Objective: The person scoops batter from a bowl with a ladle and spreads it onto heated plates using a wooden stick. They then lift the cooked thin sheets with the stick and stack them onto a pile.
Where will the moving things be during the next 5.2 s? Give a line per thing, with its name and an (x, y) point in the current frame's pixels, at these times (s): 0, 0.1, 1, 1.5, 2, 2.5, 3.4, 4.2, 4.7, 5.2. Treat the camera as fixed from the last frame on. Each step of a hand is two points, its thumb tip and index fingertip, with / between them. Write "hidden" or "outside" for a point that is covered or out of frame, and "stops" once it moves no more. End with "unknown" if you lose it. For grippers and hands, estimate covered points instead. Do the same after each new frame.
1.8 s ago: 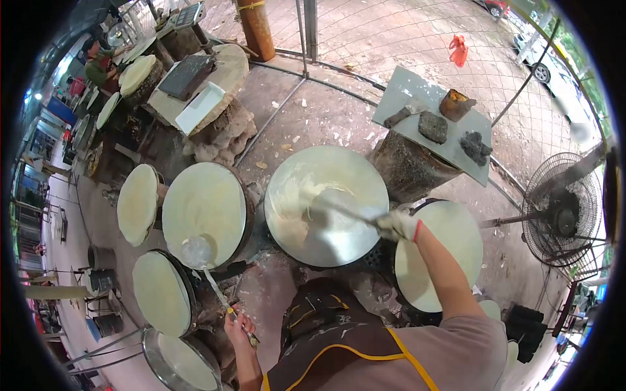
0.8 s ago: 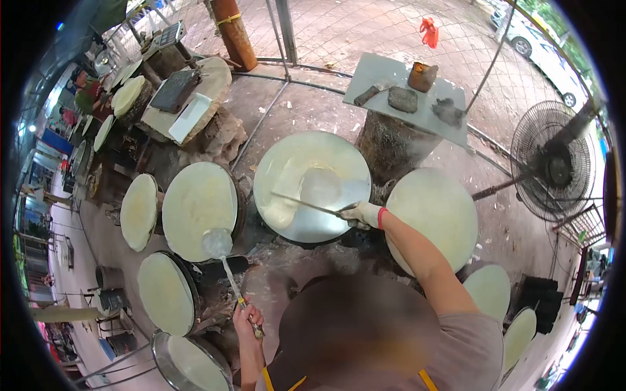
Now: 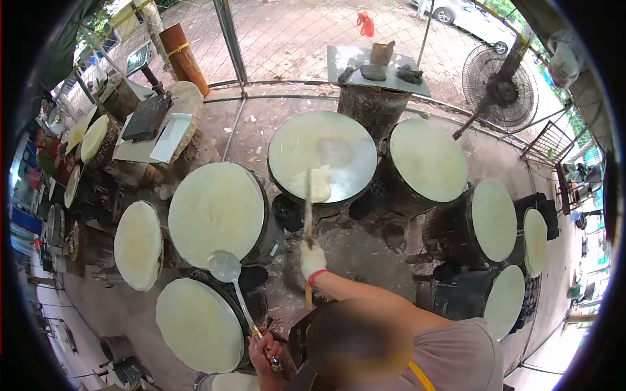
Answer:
long-handled metal ladle: (240, 298) (241, 298) (300, 272) (357, 237) (347, 224) (319, 236) (345, 227) (346, 186) (333, 238) (236, 380)
flat wooden spreading stick: (308, 233) (304, 226) (371, 203) (383, 195) (390, 194) (386, 164) (369, 155) (361, 187) (375, 178) (231, 273)
left hand: (261, 339)/(262, 329) (261, 340)/(262, 329) (324, 313)/(324, 302) (383, 273)/(381, 266) (372, 262)/(368, 255) (343, 278)/(338, 270) (357, 253)/(359, 253) (358, 200)/(358, 206) (349, 257)/(351, 269) (259, 387)/(259, 387)
right hand: (304, 242)/(307, 238) (303, 236)/(307, 233) (373, 210)/(370, 212) (393, 203)/(390, 204) (402, 206)/(399, 205) (388, 172)/(386, 167) (375, 159)/(371, 159) (376, 197)/(369, 195) (382, 186)/(378, 182) (241, 288)/(247, 281)

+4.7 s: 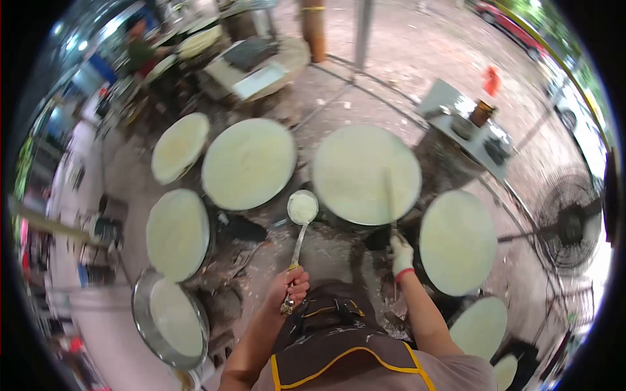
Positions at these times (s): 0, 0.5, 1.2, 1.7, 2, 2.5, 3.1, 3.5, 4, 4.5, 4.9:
long-handled metal ladle: (298, 244) (165, 287) (134, 300) (156, 264) (159, 244) (148, 274) (142, 293) (146, 301) (148, 326) (175, 328) (152, 326)
flat wooden spreading stick: (393, 225) (225, 214) (175, 198) (280, 139) (287, 136) (191, 119) (122, 117) (160, 168) (148, 204) (167, 304) (161, 318)
thin round cooked sheet: (177, 235) (177, 235) (166, 233) (241, 167) (247, 164) (206, 159) (175, 149) (174, 147) (180, 149) stops
thin round cooked sheet: (248, 163) (248, 163) (248, 163) (231, 167) (220, 169) (198, 175) (168, 150) hidden hidden hidden hidden
left hand: (298, 269)/(292, 278) (174, 304)/(174, 304) (142, 312)/(142, 315) (161, 281)/(161, 284) (162, 263)/(162, 265) (153, 288)/(154, 290) (149, 302)/(149, 306) (154, 307)/(156, 310) (155, 331)/(158, 332) (186, 341)/(185, 340) (161, 333)/(162, 336)
right hand: (393, 236)/(394, 230) (222, 230)/(232, 229) (171, 213)/(176, 212) (272, 149)/(280, 152) (283, 148)/(294, 152) (193, 137)/(201, 130) (137, 121)/(140, 117) (167, 159)/(166, 157) (160, 208)/(158, 198) (167, 300)/(173, 298) (160, 316)/(165, 319)

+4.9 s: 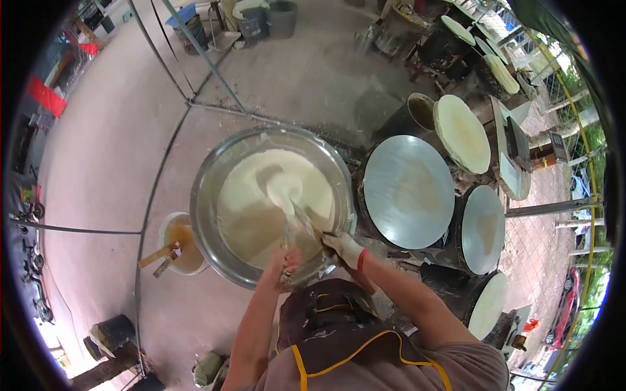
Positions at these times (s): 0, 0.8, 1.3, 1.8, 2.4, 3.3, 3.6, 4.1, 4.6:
long-handled metal ladle: (287, 223) (395, 278) (495, 284) (517, 253) (501, 223) (497, 204) (492, 204) (484, 208) (486, 198)
flat wooden spreading stick: (318, 235) (425, 258) (492, 273) (491, 274) (499, 257) (499, 239) (499, 234) (502, 244) (500, 232)
left hand: (291, 247)/(288, 251) (387, 298)/(379, 309) (485, 297)/(483, 301) (504, 271)/(503, 267) (488, 231)/(489, 225) (477, 203)/(488, 198) (472, 200)/(483, 197) (467, 216)/(476, 208) (476, 231)/(474, 227)
right hand: (323, 235)/(319, 240) (432, 268)/(424, 271) (489, 289)/(490, 277) (483, 292)/(487, 286) (496, 268)/(493, 266) (498, 248)/(493, 247) (500, 242)/(495, 241) (503, 254)/(499, 251) (502, 244)/(497, 241)

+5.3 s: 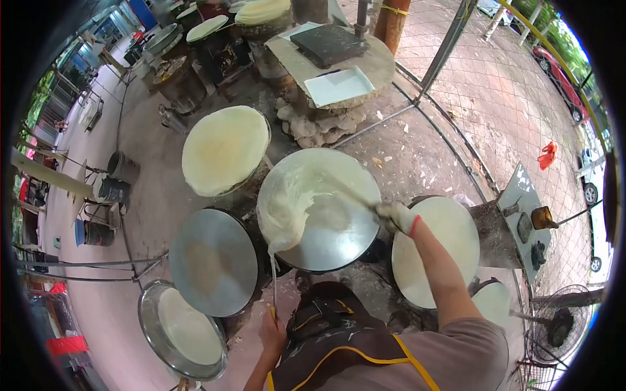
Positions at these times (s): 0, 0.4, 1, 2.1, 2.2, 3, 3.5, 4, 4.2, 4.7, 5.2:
long-handled metal ladle: (274, 272) (283, 282) (264, 284) (180, 316) (184, 318) (280, 335) (271, 322) (262, 315) (275, 316) (287, 305) (300, 272)
flat wooden spreading stick: (362, 199) (348, 198) (336, 260) (303, 287) (307, 284) (346, 280) (367, 247) (372, 256) (355, 249) (361, 227) (328, 272)
left hand: (279, 320)/(272, 311) (288, 331)/(281, 320) (262, 328)/(257, 317) (194, 351)/(195, 346) (200, 355)/(201, 349) (286, 376)/(289, 368) (272, 363)/(275, 356) (261, 351)/(265, 344) (275, 347)/(277, 341) (289, 333)/(289, 334) (317, 296)/(314, 296)
right hand: (376, 213)/(372, 212) (353, 216)/(349, 215) (347, 277)/(344, 274) (297, 294)/(302, 292) (296, 295)/(301, 292) (352, 294)/(354, 289) (367, 259)/(372, 246) (370, 268)/(373, 258) (358, 260)/(360, 250) (361, 243)/(359, 238) (334, 292)/(332, 288)

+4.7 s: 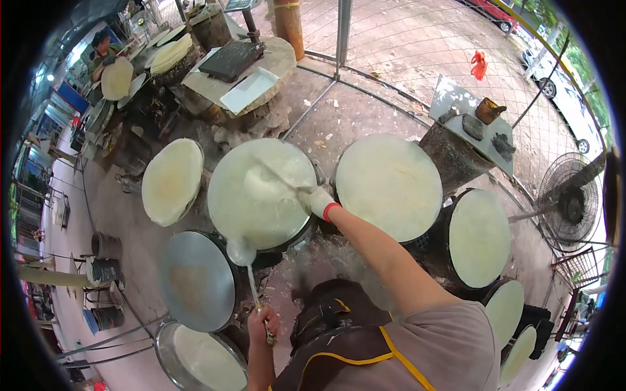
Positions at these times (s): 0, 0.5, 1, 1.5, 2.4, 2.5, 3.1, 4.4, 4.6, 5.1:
long-handled metal ladle: (251, 281) (252, 246) (234, 274) (177, 278) (161, 287) (162, 288) (161, 311) (183, 373) (192, 381) (201, 384)
flat wooden spreading stick: (291, 187) (282, 241) (283, 243) (240, 262) (199, 276) (208, 278) (209, 269) (186, 281) (190, 298) (198, 299)
left hand: (265, 308)/(266, 309) (277, 263)/(274, 265) (245, 303)/(246, 306) (206, 311)/(202, 308) (175, 314)/(165, 305) (175, 318)/(165, 308) (171, 341)/(164, 329) (203, 378)/(201, 375) (210, 383)/(208, 381) (218, 385)/(217, 383)
right hand: (297, 200)/(296, 198) (296, 256)/(295, 255) (295, 252)/(290, 244) (248, 272)/(246, 263) (206, 288)/(210, 281) (213, 292)/(220, 286) (213, 276)/(213, 270) (188, 280)/(188, 279) (199, 289)/(201, 290) (201, 286)/(206, 286)

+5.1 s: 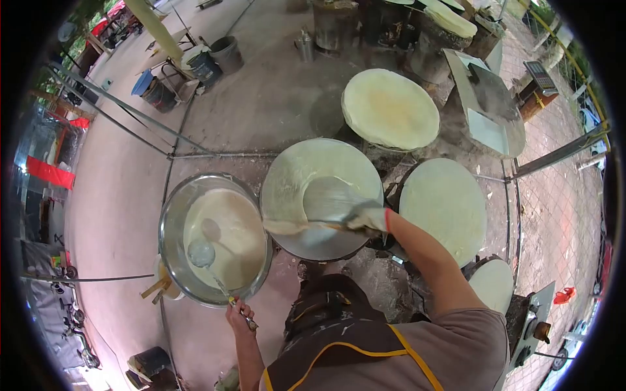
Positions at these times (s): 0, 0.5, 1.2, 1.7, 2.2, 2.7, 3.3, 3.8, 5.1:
long-handled metal ladle: (219, 282) (230, 299) (196, 304) (193, 306) (209, 311) (268, 322) (280, 313) (268, 303) (276, 300)
flat wooden spreading stick: (328, 226) (352, 216) (274, 262) (289, 276) (302, 287) (362, 264) (354, 285) (367, 247) (356, 239)
left hand: (238, 301)/(237, 296) (246, 316)/(244, 311) (199, 321)/(203, 318) (193, 327)/(198, 324) (210, 331)/(215, 329) (265, 346)/(272, 341) (280, 341)/(284, 333) (263, 331)/(268, 324) (274, 329)/(278, 322)
right hand: (351, 226)/(348, 227) (361, 220)/(361, 222) (270, 278)/(273, 274) (278, 279)/(280, 278) (299, 301)/(301, 297) (360, 283)/(361, 278) (361, 299)/(363, 292) (367, 257)/(371, 247) (359, 247)/(360, 238)

